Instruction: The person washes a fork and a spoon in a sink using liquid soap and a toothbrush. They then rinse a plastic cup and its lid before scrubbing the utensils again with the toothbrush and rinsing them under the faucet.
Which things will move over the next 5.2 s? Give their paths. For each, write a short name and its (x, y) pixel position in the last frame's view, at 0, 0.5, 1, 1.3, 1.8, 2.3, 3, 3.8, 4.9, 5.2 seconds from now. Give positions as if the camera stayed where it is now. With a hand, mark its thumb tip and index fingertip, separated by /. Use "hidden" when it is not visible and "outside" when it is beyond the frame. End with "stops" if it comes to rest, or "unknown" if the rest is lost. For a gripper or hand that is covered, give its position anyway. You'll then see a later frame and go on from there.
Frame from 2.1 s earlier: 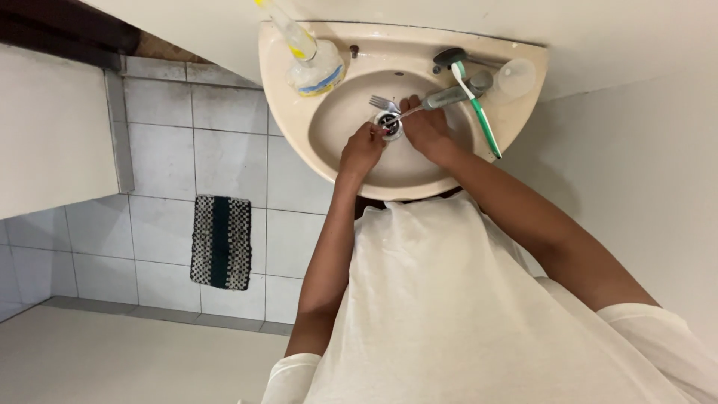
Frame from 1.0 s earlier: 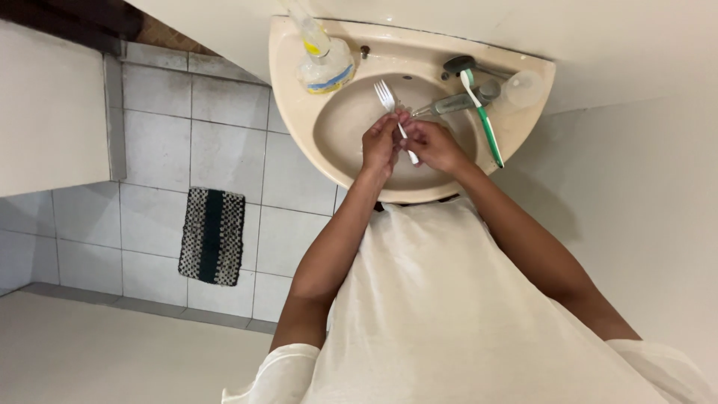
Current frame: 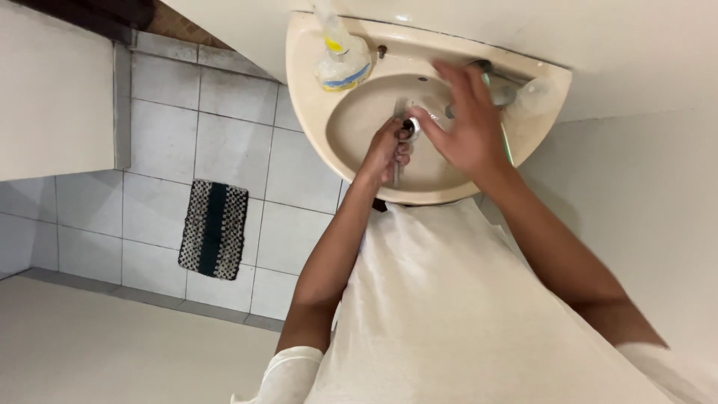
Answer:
metal fork: (399, 144) (376, 155) (376, 145) (386, 142) (384, 153) (388, 149) (397, 139) (397, 130) (402, 142) (401, 145)
soap spray bottle with yellow nozzle: (339, 55) (424, 49) (448, 116) (449, 123) (448, 114) (457, 129) (456, 172) (476, 200) (460, 183) (461, 186)
left hand: (399, 120)/(412, 119) (374, 126)/(382, 133) (375, 117)/(388, 118) (386, 118)/(401, 116) (385, 130)/(404, 125) (388, 127)/(407, 121) (397, 122)/(394, 103) (392, 104)/(392, 95) (399, 116)/(408, 105) (396, 117)/(409, 105)
right hand: (416, 115)/(438, 66) (432, 19)/(421, 2) (461, 77)/(450, 71) (461, 78)/(451, 77) (467, 76)/(454, 78) (447, 109)/(435, 100) (424, 144)/(434, 132) (427, 179)/(433, 160) (422, 153)/(434, 143) (421, 156)/(434, 147)

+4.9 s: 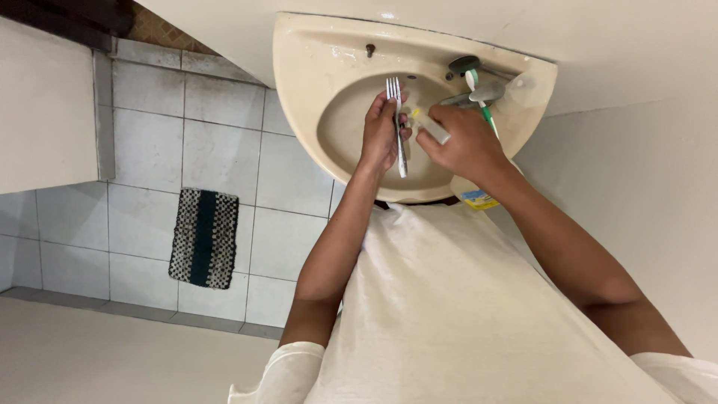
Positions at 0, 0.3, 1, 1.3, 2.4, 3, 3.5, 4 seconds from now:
metal fork: (398, 127) (397, 130) (389, 129) (393, 135) (395, 130) (384, 139) (388, 146) (401, 145)
soap spray bottle with yellow nozzle: (462, 166) (464, 169) (493, 184) (477, 167) (414, 98) (316, 10) (306, 63) (306, 63)
grey metal faucet handle: (476, 97) (476, 97) (476, 97) (476, 97) (476, 97) (476, 97) (476, 97) (452, 95)
left hand: (392, 100)/(400, 87) (389, 102)/(401, 88) (384, 106)/(390, 96) (386, 103)/(399, 103) (391, 109)/(404, 105) (381, 114)/(388, 100) (380, 112)/(387, 105) (398, 114)/(402, 112)
right hand: (420, 136)/(431, 125) (419, 140)/(431, 129) (425, 178)/(430, 158) (414, 149)/(426, 136) (398, 74)/(415, 51) (309, 17)/outside (357, 67)/(367, 24) (456, 88)/(441, 88)

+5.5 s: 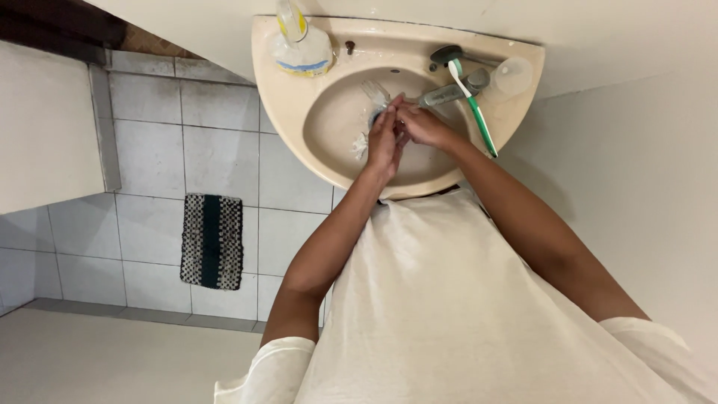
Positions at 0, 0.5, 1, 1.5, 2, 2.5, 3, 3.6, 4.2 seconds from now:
metal fork: (393, 113) (397, 126) (380, 146) (375, 147) (375, 156) (374, 160) (374, 160) (369, 149) (372, 155)
green and white toothbrush: (473, 107) (473, 107) (472, 104) (469, 153) (458, 145) (471, 125) (480, 111) (453, 110) (449, 130)
left hand: (392, 109)/(405, 99) (386, 103)/(399, 96) (377, 118)/(382, 118) (377, 140)/(384, 130) (383, 149)/(391, 139) (380, 152)/(388, 141) (377, 153)/(384, 143) (376, 143)/(378, 132) (379, 146)/(385, 140)
right hand: (398, 110)/(391, 119) (404, 130)/(401, 138) (462, 131)/(480, 118) (437, 169)/(423, 142) (438, 170)/(425, 147) (443, 164)/(432, 139) (451, 155)/(442, 131) (440, 163)/(428, 134) (430, 170)/(419, 148)

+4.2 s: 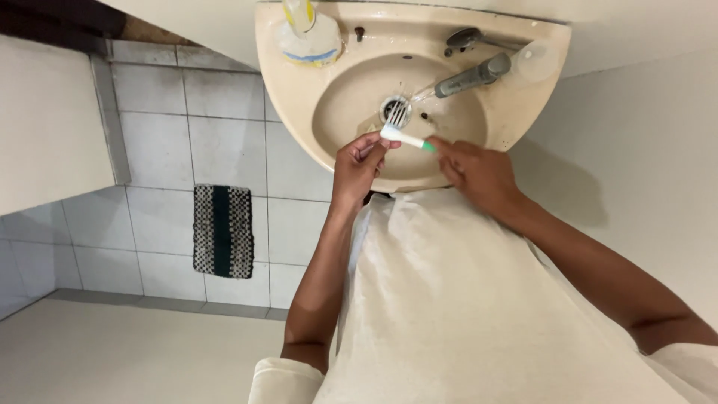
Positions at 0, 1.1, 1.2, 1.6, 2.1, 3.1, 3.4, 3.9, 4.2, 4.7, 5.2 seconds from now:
metal fork: (379, 149) (381, 158) (380, 149) (378, 154) (375, 160) (374, 155) (379, 151) (398, 141) (389, 143) (398, 124) (396, 127)
green and white toothbrush: (430, 147) (444, 127) (430, 143) (439, 126) (449, 128) (436, 130) (449, 115) (432, 79) (448, 72) (436, 138) (425, 138)
grey metal faucet handle: (480, 73) (480, 73) (480, 73) (480, 73) (480, 73) (480, 73) (480, 73) (436, 99) (419, 103) (441, 90) (441, 90)
left hand: (386, 140)/(392, 133) (387, 145)/(393, 141) (385, 142)/(390, 137) (382, 145)/(386, 139) (367, 124)/(367, 145) (381, 132)/(369, 152) (381, 126)/(400, 129) (404, 115)/(415, 123) (387, 114)/(395, 104) (370, 111)/(369, 105) (380, 121)/(381, 113)
right hand: (440, 161)/(427, 139) (459, 146)/(447, 120) (446, 159)/(431, 137) (450, 140)/(441, 118) (457, 139)/(449, 123) (451, 146)/(437, 123) (447, 129)/(456, 123) (448, 94)/(456, 82) (443, 90)/(459, 76) (425, 147)/(432, 135) (427, 148)/(424, 128)

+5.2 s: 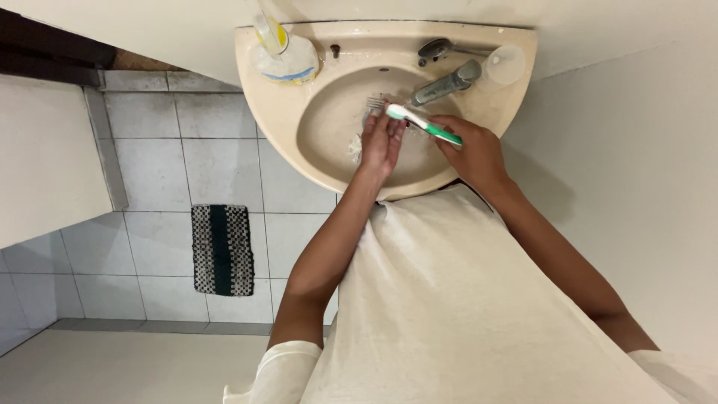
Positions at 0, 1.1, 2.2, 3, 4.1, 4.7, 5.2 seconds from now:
metal fork: (404, 117) (382, 107) (367, 105) (358, 103) (394, 104) (393, 106) (400, 105)
green and white toothbrush: (433, 129) (434, 136) (441, 122) (463, 119) (471, 58) (485, 107) (489, 106)
grey metal faucet handle: (453, 81) (453, 81) (453, 81) (453, 81) (453, 75) (436, 93) (436, 93)
left hand: (387, 110)/(388, 102) (392, 109)/(395, 105) (371, 105)/(378, 98) (358, 106)/(365, 103) (391, 94)/(407, 89) (388, 85)/(395, 78) (395, 90)/(394, 75)
right hand: (435, 139)/(433, 119) (427, 130)/(431, 109) (445, 130)/(452, 127) (466, 128)/(475, 131) (459, 70)/(468, 55) (491, 117)/(493, 110) (500, 114)/(503, 101)

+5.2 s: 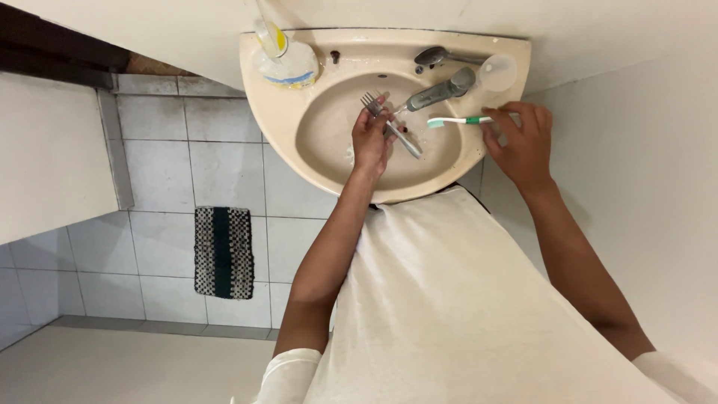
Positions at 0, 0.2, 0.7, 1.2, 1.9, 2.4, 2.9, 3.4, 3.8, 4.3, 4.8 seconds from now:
metal fork: (392, 126) (399, 129) (399, 131) (360, 122) (379, 142) (390, 155) hidden hidden hidden hidden hidden
green and white toothbrush: (476, 120) (476, 114) (461, 124) stops
metal spoon: (453, 57) (453, 57) (430, 64) (367, 69) (359, 135) (378, 160) (379, 149) (372, 150) (376, 157) (367, 151) (359, 115)
grey metal faucet handle: (448, 89) (448, 89) (448, 89) (448, 89) (448, 89) (448, 89) (448, 89) (448, 89) (448, 89) (413, 106) (449, 85)
left hand: (385, 113)/(384, 98) (390, 115)/(388, 101) (388, 115)/(392, 107) (347, 116)/(343, 107) (354, 133)/(374, 121) (365, 122)/(375, 116) (371, 122)/(378, 124) (358, 127)/(373, 121) (374, 131)/(377, 130) (364, 124)/(367, 117) (369, 106)/(373, 85)
right hand: (487, 127)/(487, 113) (489, 109)/(487, 103) (423, 61)/(425, 59) (401, 64)/(387, 62) (368, 133)/(368, 124) (383, 134)/(382, 127) (378, 132)/(375, 141) (374, 145)/(366, 134) (419, 117)/(416, 97) (409, 135)/(402, 105) (376, 107)/(372, 78)

